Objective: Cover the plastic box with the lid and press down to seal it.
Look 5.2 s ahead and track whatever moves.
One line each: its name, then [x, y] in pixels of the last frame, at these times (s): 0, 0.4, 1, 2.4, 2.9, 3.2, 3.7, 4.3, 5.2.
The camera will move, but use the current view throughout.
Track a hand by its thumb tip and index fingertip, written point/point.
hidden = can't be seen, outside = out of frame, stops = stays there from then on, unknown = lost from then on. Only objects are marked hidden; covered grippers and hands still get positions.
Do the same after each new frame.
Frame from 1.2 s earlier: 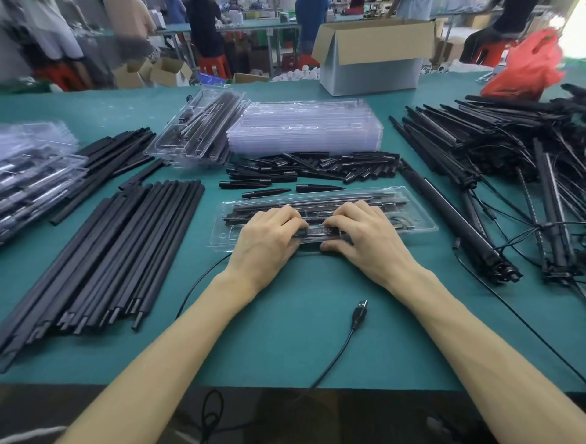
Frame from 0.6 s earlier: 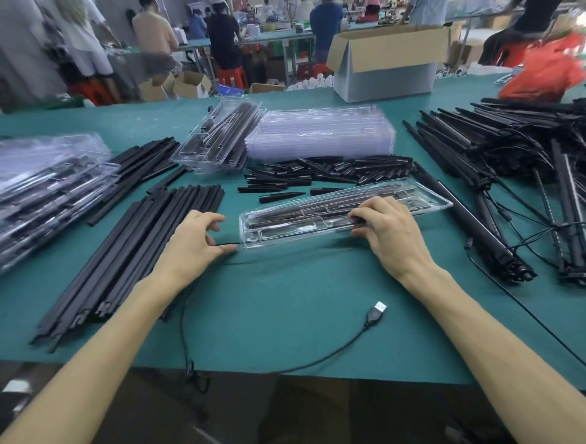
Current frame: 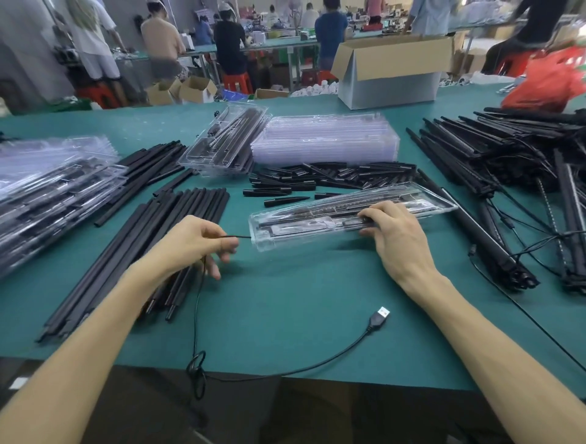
clear plastic tray with black lamp parts: [346, 215] [348, 214] [357, 213] [369, 197] [386, 193] [381, 186] [362, 197] [368, 186] [298, 232]
black USB cable: [196, 366] [196, 332] [182, 259] [195, 273] [197, 259] [237, 178] [221, 190] [218, 185] [187, 163]
left hand: [240, 243]/[231, 252] [248, 211]/[241, 236] [293, 204]/[286, 201] [338, 240]/[343, 217] [331, 295]/[324, 284] [258, 203]/[253, 198] [235, 203]/[258, 209] [271, 199]/[285, 201] [214, 192]/[216, 194]
right hand: [370, 230]/[365, 216] [372, 230]/[366, 216] [364, 229]/[365, 216] [363, 211]/[356, 212] [379, 203]/[379, 202] [383, 199]/[383, 198] [365, 206]/[361, 206] [371, 199]/[352, 202] [384, 206]/[353, 227]

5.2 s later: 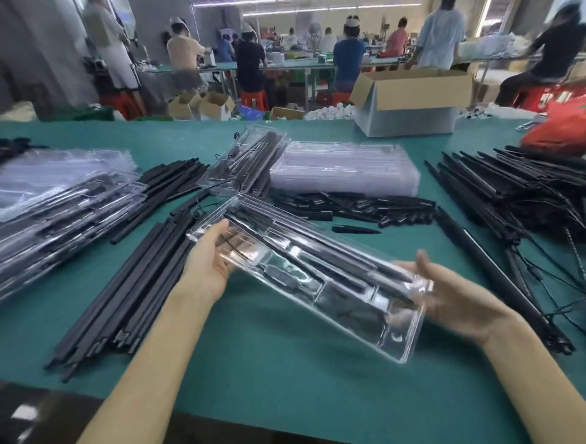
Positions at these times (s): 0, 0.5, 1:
black USB cable: [212, 197] [213, 180] [212, 139]
left hand: [233, 222]/[235, 224] [228, 192]/[247, 203] [219, 98]/[230, 93]

